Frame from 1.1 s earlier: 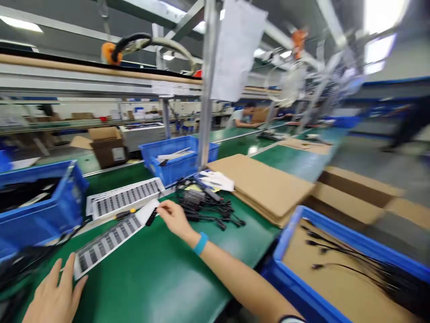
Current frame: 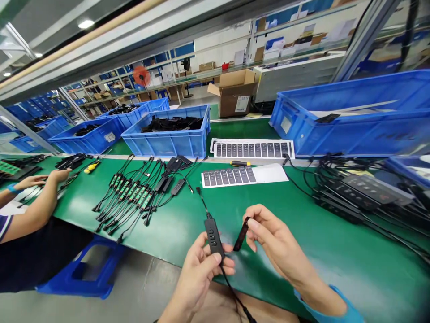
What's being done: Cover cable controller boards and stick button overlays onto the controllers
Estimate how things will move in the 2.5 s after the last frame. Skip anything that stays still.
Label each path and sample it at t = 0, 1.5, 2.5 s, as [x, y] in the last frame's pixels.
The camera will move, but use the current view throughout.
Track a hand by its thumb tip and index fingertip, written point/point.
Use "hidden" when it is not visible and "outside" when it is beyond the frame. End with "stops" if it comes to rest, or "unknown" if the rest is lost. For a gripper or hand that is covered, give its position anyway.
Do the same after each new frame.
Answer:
black cable controller: [214, 239] [228, 254] [228, 254]
black button overlay: [242, 234] [230, 255] [230, 255]
left hand: [225, 252]/[221, 237] [242, 278]/[237, 246] [240, 273]/[234, 244]
right hand: [246, 217]/[246, 222] [226, 239]/[227, 239] [225, 242]/[224, 239]

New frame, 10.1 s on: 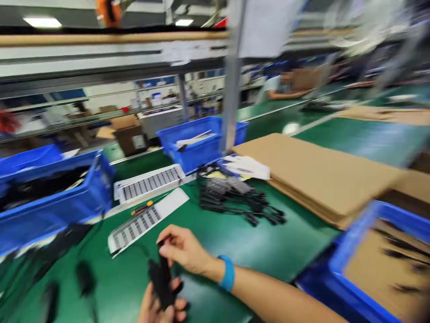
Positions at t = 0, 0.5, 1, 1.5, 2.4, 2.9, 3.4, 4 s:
black cable controller: hidden [160, 296] [160, 296] [160, 294] [163, 295] [161, 291] [157, 306] [171, 254]
black button overlay: [165, 265] [162, 286] [161, 296] [162, 294] [164, 294] [161, 291] [157, 306] [171, 254]
right hand: [157, 254]/[159, 245] [151, 275]/[156, 269] [153, 285]/[154, 281] [154, 284]/[155, 281] [157, 283]/[155, 281] [157, 316]/[149, 273] [149, 282]/[148, 290] [154, 239]/[149, 236]

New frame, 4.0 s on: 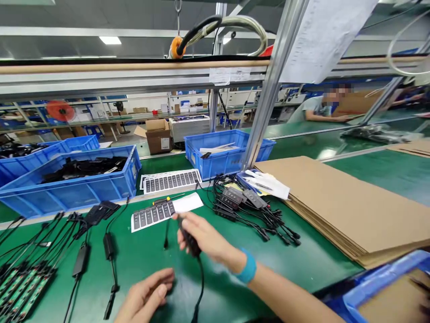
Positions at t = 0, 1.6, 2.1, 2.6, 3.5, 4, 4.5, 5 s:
black cable controller: [109, 245] hidden hidden [175, 236] [177, 237] stops
black button overlay: hidden [187, 202] [197, 200] [193, 216] [179, 239] stops
right hand: [179, 222]/[173, 221] [187, 199]/[194, 201] [200, 194]/[205, 193] [193, 207]/[197, 206] [176, 228]/[179, 229] stops

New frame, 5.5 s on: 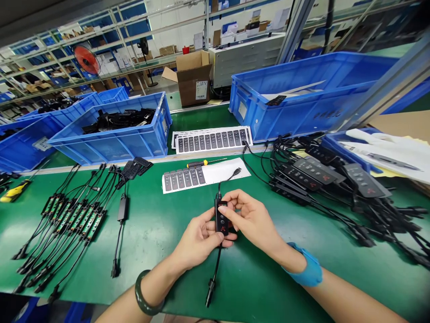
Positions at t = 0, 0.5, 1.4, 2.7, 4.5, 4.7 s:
black cable controller: [123, 208] [123, 208] [123, 208] [123, 208] hidden [223, 200]
left hand: [236, 235]/[230, 208] [238, 236]/[231, 208] [237, 227]/[236, 225] [191, 202]/[185, 186] unknown
right hand: [219, 206]/[222, 204] [219, 206]/[223, 204] [224, 195]/[214, 203] [222, 163]/[219, 158] [267, 166]/[272, 164] [280, 167]/[280, 165]

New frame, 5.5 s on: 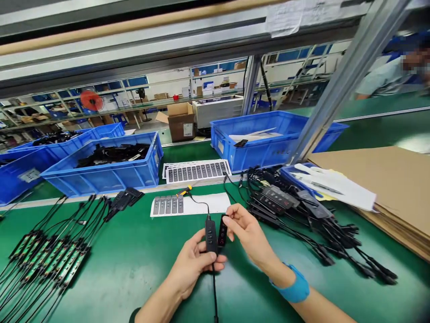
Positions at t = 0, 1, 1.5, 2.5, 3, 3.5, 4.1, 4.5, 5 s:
black cable controller: [211, 237] [215, 238] [215, 239] [211, 238] [210, 233] [255, 227] [259, 227] [260, 234] [260, 235]
black button overlay: [222, 231] [216, 239] [215, 241] [211, 238] [209, 233] hidden hidden hidden hidden
partly used white overlay sheet: [190, 205] [190, 205] [190, 205] [190, 205] [190, 205] [176, 200] [167, 198] stops
left hand: [223, 255]/[217, 230] [226, 257]/[221, 232] [226, 258]/[221, 232] [222, 245]/[223, 245] [218, 235]/[220, 242] [188, 216]/[182, 204] [248, 230]/[254, 219] [252, 239]/[256, 213] [246, 235]/[258, 213]
right hand: [222, 216]/[227, 218] [213, 226]/[218, 226] [213, 228]/[216, 227] [210, 218]/[213, 235] [209, 227]/[209, 231] [246, 225]/[246, 227] [258, 228]/[253, 214] [265, 246]/[261, 214] [261, 216]/[252, 207]

